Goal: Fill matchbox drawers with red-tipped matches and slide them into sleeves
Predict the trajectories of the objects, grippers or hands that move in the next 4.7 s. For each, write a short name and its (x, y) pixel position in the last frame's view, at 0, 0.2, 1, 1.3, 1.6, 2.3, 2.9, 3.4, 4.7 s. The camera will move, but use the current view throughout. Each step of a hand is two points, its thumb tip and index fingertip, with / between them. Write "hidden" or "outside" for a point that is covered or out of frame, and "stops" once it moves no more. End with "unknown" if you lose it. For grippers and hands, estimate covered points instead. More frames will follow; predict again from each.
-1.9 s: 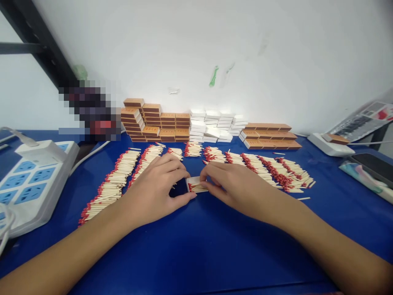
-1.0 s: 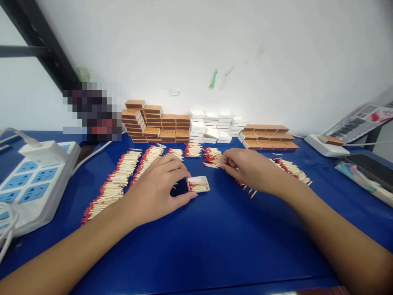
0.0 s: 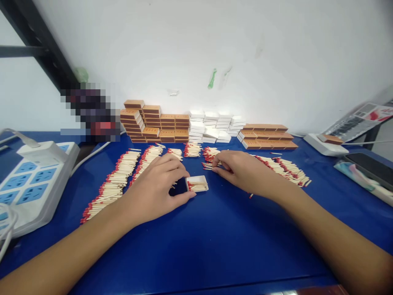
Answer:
red-tipped match: (209, 168) (209, 169) (206, 168) (197, 182) hidden hidden hidden hidden hidden
red-tipped match: hidden hidden hidden hidden (208, 166) (208, 168) (207, 169) (197, 183) hidden
right hand: (217, 167)/(217, 171) (218, 168)/(220, 174) (214, 167)/(215, 172) (205, 177)/(205, 181) (213, 165)/(212, 168) (214, 167)/(214, 171) (208, 171)/(207, 175) (205, 177)/(207, 181) (211, 168)/(214, 172)

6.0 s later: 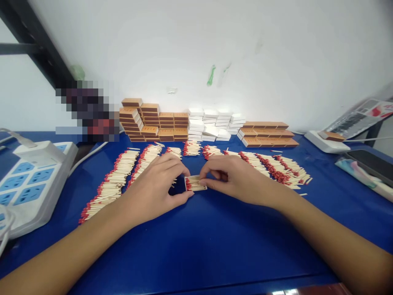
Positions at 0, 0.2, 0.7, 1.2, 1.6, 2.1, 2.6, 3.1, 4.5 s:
red-tipped match: hidden hidden (213, 165) (214, 167) (213, 168) (202, 174) hidden hidden hidden
right hand: (202, 179)/(204, 182) (217, 157)/(222, 162) (219, 163)/(224, 168) (218, 166)/(223, 169) (217, 167)/(222, 170) (205, 173)/(210, 178) (218, 161)/(219, 165) (217, 164)/(220, 166) (222, 163)/(223, 168)

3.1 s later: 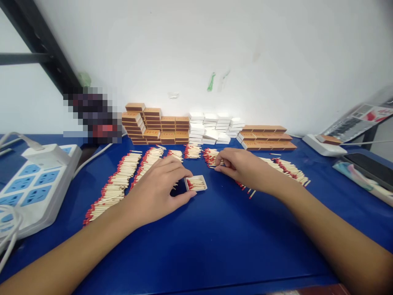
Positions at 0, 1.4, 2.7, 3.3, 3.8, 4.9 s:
red-tipped match: hidden (215, 167) (214, 170) (196, 187) hidden hidden
left hand: (195, 190)/(194, 181) (196, 194)/(193, 180) (194, 192)/(191, 185) (197, 195)/(192, 189) (194, 195)/(191, 187) (193, 193)/(194, 176)
right hand: (218, 167)/(220, 169) (222, 166)/(224, 170) (219, 167)/(224, 172) (199, 186)/(205, 191) (200, 185)/(204, 188) (226, 159)/(230, 164)

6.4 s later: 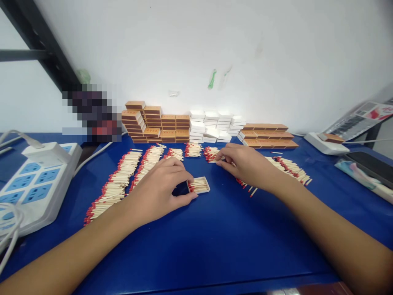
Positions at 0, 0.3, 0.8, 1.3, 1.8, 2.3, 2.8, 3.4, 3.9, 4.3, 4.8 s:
red-tipped match: hidden hidden hidden hidden (216, 163) (217, 163) (199, 180) hidden hidden hidden hidden
left hand: (195, 194)/(193, 185) (195, 194)/(192, 189) (195, 193)/(195, 178) (195, 193)/(196, 176) (195, 193)/(193, 184) (194, 191)/(196, 175) (195, 193)/(198, 166) (197, 196)/(192, 189) stops
right hand: (220, 161)/(219, 163) (219, 162)/(218, 164) (215, 167)/(217, 172) (215, 161)/(214, 166) (222, 162)/(223, 167) (223, 161)/(225, 166) (205, 178)/(206, 181) (206, 178)/(205, 182) (205, 186)/(198, 192) (205, 183)/(203, 187) (203, 182)/(203, 183)

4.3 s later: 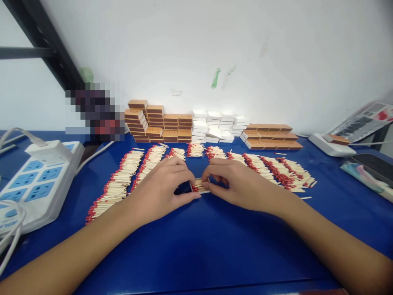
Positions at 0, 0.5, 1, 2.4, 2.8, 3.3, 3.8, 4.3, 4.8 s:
orange-brown matchbox sleeve: (155, 131) (155, 131) (155, 131) (155, 131) (155, 131) (155, 131) (152, 132) (185, 130) (216, 174)
left hand: (200, 195)/(196, 189) (199, 194)/(195, 191) (200, 194)/(197, 192) (198, 194)/(198, 176) (197, 195)/(198, 179) (200, 197)/(193, 186) stops
right hand: (207, 183)/(206, 187) (205, 183)/(205, 184) (204, 182)/(207, 184) (214, 164)/(220, 169) (214, 153)/(217, 157) (156, 139)/(160, 131) (158, 135)/(160, 131) (190, 134)/(192, 135) (221, 181)/(217, 169)

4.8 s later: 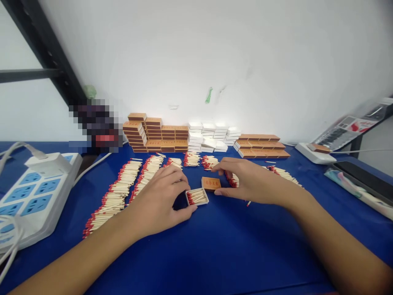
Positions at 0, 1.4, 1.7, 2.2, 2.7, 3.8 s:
white matchbox drawer: (197, 197) (192, 183) (190, 188) hidden hidden hidden
orange-brown matchbox sleeve: (211, 184) (209, 180) (203, 185) (197, 204) (266, 139) (247, 134)
left hand: (195, 205)/(190, 198) (190, 194)/(185, 185) (194, 202)/(187, 186) (202, 233)/(194, 186) (202, 201)/(192, 181) (197, 196)/(189, 184)
right hand: (217, 190)/(213, 178) (211, 190)/(209, 175) (204, 197)/(202, 182) (198, 222)/(187, 197) (256, 142)/(262, 136) (244, 138)/(245, 133)

